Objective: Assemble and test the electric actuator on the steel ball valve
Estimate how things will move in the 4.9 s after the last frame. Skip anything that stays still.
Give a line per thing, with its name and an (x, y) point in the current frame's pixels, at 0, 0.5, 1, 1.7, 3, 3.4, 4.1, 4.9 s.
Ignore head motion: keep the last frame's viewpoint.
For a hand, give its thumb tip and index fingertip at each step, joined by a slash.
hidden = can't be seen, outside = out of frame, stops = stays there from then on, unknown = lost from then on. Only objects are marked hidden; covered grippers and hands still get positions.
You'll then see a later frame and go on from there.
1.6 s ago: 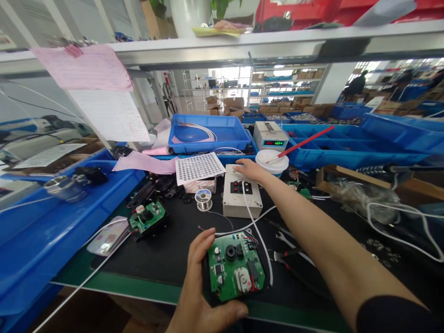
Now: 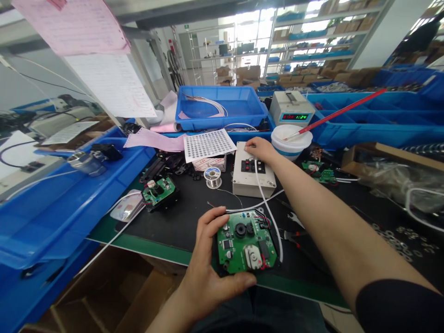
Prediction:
left hand: (253, 280)/(228, 219) (252, 280)/(226, 218) (252, 280)/(226, 218) (252, 283)/(226, 219) (247, 268)/(225, 216) (250, 273)/(224, 215) (247, 270)/(245, 256) (242, 264)/(237, 255)
right hand: (246, 148)/(245, 148) (246, 149)/(245, 149) (246, 149)/(244, 149) (246, 149)/(245, 149) (259, 144)/(258, 140) (287, 219)/(283, 222) (288, 270)/(290, 287) (331, 255)/(321, 250)

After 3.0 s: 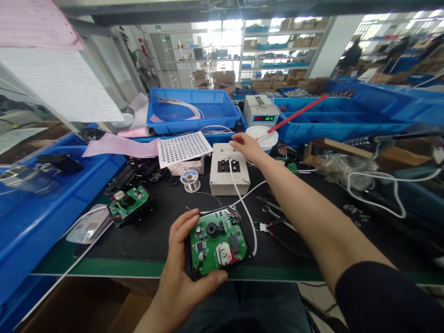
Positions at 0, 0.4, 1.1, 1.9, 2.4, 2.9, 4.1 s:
left hand: (222, 268)/(198, 220) (225, 272)/(198, 219) (220, 270)/(218, 257) (214, 264)/(210, 257) (216, 264)/(201, 237) (218, 266)/(202, 233) (223, 266)/(205, 229)
right hand: (233, 145)/(232, 142) (262, 213)/(259, 217) (258, 261)/(260, 276) (292, 239)/(284, 236) (275, 238)/(267, 237) (273, 235)/(267, 233) (267, 236)/(271, 238)

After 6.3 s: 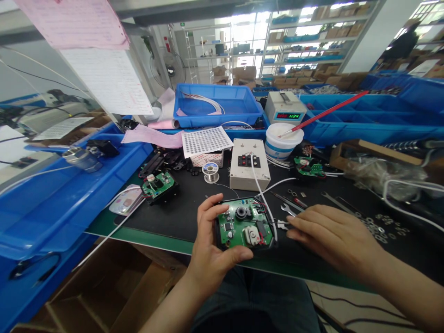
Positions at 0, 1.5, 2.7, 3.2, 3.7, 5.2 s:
left hand: (250, 252)/(227, 209) (243, 248)/(224, 197) unknown
right hand: (297, 232)/(290, 227) (286, 208)/(295, 234) (239, 134)/(241, 141) unknown

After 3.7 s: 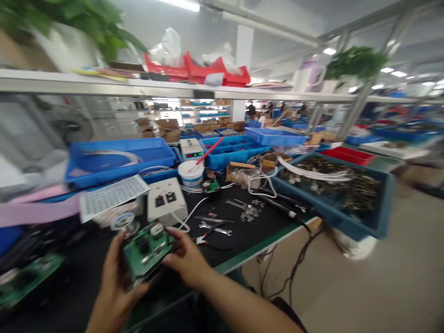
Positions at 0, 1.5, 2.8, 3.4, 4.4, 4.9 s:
electric actuator with green circuit board on steel ball valve: (148, 252) (143, 263) (143, 249) (144, 245) (140, 262) (139, 247)
left hand: (150, 271)/(125, 235) (143, 270)/(120, 237) (132, 239)/(121, 226) (125, 233)/(126, 223) (131, 269)/(123, 235) (129, 238)/(125, 225)
right hand: (158, 259)/(162, 230) (151, 225)/(149, 227) (142, 241)/(149, 215) (142, 232)/(149, 213) (155, 188)/(157, 184) (156, 186)/(161, 185)

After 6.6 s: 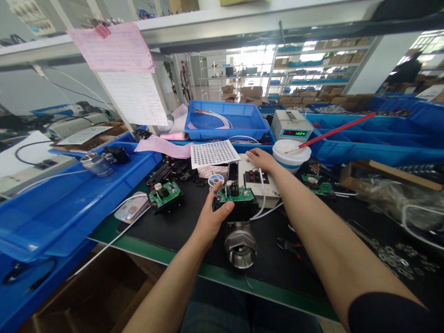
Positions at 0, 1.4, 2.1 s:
electric actuator with green circuit board on steel ball valve: (237, 212) (242, 240) (243, 238)
left hand: (231, 201)/(220, 183) (244, 250)/(223, 198) (246, 252)/(224, 197)
right hand: (246, 152)/(248, 152) (307, 219)/(292, 198) (285, 194)/(267, 186)

